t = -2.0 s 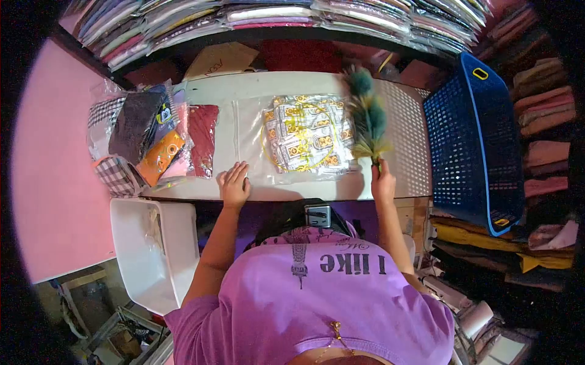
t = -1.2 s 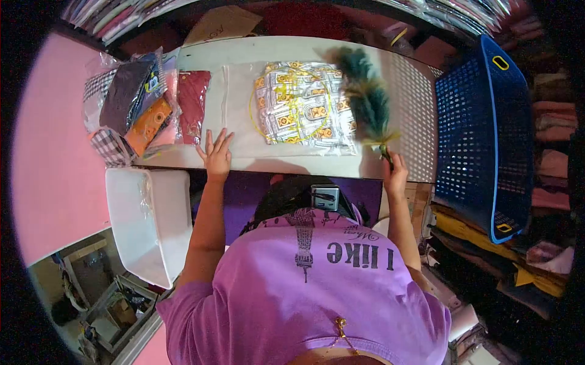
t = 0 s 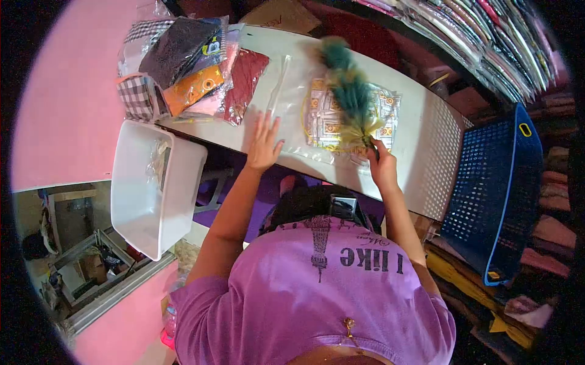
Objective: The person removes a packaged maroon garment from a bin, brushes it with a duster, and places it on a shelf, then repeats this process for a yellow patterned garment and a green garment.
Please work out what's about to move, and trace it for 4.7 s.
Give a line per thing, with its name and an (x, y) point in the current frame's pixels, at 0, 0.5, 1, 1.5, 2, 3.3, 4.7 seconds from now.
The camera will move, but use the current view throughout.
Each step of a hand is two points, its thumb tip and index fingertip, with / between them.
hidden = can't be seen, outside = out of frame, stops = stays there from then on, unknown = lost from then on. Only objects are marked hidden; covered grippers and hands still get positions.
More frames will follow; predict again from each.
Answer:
green and yellow feather duster: (353, 99) (298, 120) (345, 127) (393, 119) (327, 112) (379, 116) (442, 137)
left hand: (280, 139)/(272, 116) (286, 146)/(285, 125) (286, 144)/(288, 124) unknown
right hand: (364, 155)/(365, 144) (349, 152)/(348, 140) (384, 173)/(386, 164) (392, 170)/(395, 164) (363, 161)/(363, 149) (393, 169)/(396, 163) (434, 162)/(447, 153)

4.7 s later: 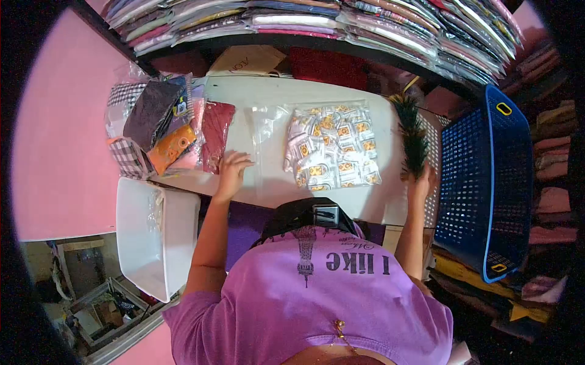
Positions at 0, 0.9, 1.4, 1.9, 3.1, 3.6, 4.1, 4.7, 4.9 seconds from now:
green and yellow feather duster: (413, 146) (376, 147) (309, 170) (286, 195) (364, 125) (356, 132) (343, 155) (389, 148) (372, 152)
left hand: (244, 166)/(249, 160) (259, 182)/(259, 167) (258, 182)/(252, 164) (262, 186)/(247, 165) (261, 186)/(262, 171) stops
right hand: (411, 173)/(421, 161) (370, 196)/(374, 184) (341, 212)/(341, 200) (331, 221)/(327, 208) (370, 171)/(374, 160) (378, 185)/(383, 175) (372, 200)/(377, 191) (385, 198)/(391, 189) (387, 201)/(391, 191)

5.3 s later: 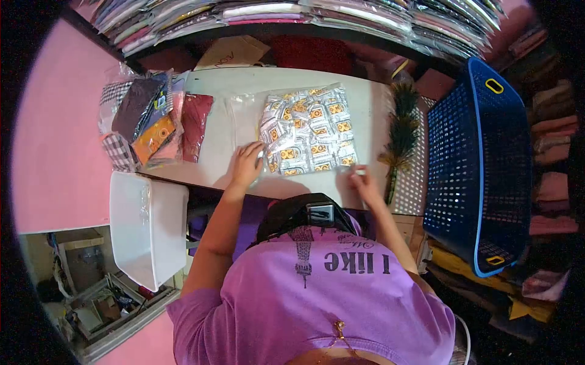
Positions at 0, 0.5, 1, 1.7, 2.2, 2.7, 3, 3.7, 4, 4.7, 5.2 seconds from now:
bagged yellow patterned garment: (303, 131) (306, 121) (306, 122) (310, 119) (308, 116) (308, 116) (308, 116) (304, 132) (301, 136) (301, 133) (299, 137)
left hand: (260, 160)/(263, 145) (281, 178)/(294, 163) (253, 177)/(262, 156) (261, 147)/(262, 145) (270, 134)/(279, 128) (263, 137)/(275, 125) (266, 129)/(274, 126) (269, 96)/(266, 97) (275, 113)/(276, 101) (274, 113)/(275, 101) (268, 123)/(273, 119)
right hand: (357, 173)/(359, 165) (363, 147)/(365, 130) (320, 186)/(305, 171) (346, 154)/(338, 157) (335, 153)/(336, 138) (326, 158)/(329, 136) (341, 161)/(341, 142) (359, 105)/(368, 93) (339, 122)/(342, 109) (339, 121)/(342, 110) (346, 128)/(345, 124)

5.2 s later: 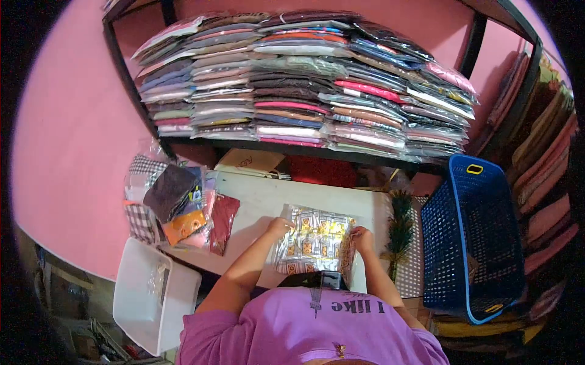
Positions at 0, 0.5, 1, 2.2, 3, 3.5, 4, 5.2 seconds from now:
bagged yellow patterned garment: (315, 243) (302, 190) (217, 14) (228, 16) (209, 21) hidden hidden hidden
bagged olive green garment: hidden hidden hidden hidden hidden hidden (161, 292) (184, 293)
left hand: (289, 230)/(293, 226) (263, 193)/(264, 185) (203, 34)/(171, 5) (212, 17)/(213, 11) (177, 74)/(184, 51) (151, 257)/(149, 247) (216, 355)/(214, 351) (175, 307)/(171, 309)
right hand: (354, 234)/(353, 230) (354, 191)/(348, 187) (246, 24)/outside (241, 12)/(246, 5) (250, 62)/(235, 41) (310, 263)/(318, 249) (308, 262)/(316, 249) unknown

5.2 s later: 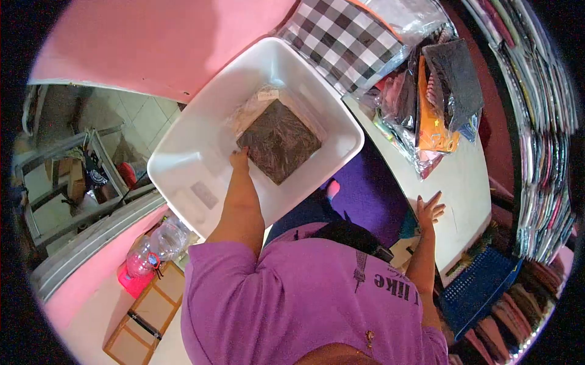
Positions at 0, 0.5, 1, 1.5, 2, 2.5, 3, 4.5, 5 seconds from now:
green and yellow feather duster: (466, 255) (466, 255) (466, 255) (473, 248) (449, 225) (459, 216) (445, 221) (468, 234) (434, 232)
bagged olive green garment: (278, 141) (282, 146) (458, 230) (464, 212) (457, 208) stops
left hand: (250, 154)/(240, 151) (252, 145)/(248, 134) (411, 207)/(387, 141) (449, 195)/(444, 185) (437, 183)/(434, 179) (428, 177)/(431, 171) (452, 203)/(460, 190) (436, 207)/(447, 198) (432, 207)/(438, 196)

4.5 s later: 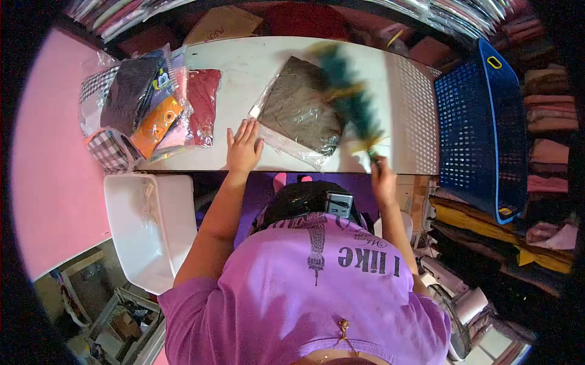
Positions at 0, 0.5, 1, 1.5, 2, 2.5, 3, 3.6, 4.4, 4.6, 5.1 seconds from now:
green and yellow feather duster: (354, 108) (298, 156) (310, 126) (325, 94) (309, 104) (342, 92) (401, 112) (401, 111) (371, 105) (294, 141) (271, 141)
bagged olive green garment: (303, 108) (303, 108) (303, 108) (303, 108) (303, 108) (303, 108) (303, 108) (320, 94) (312, 99) stops
left hand: (260, 141)/(257, 122) (259, 144)/(254, 129) (265, 152)/(258, 134) (265, 155)/(260, 138) (263, 155)/(260, 139) (261, 154)/(260, 139) (260, 120)/(254, 106) (301, 81)/(301, 71) (256, 132)/(253, 113) (234, 120)/(228, 112) (196, 144)/(194, 137)
right hand: (372, 165)/(376, 157) (346, 193)/(346, 184) (351, 170)/(353, 162) (341, 145)/(345, 137) (344, 146)/(349, 140) (351, 142)/(356, 138) (391, 155)/(398, 155) (391, 155)/(398, 155) (376, 155)/(379, 150) (342, 174)/(343, 164) (327, 170)/(326, 159)

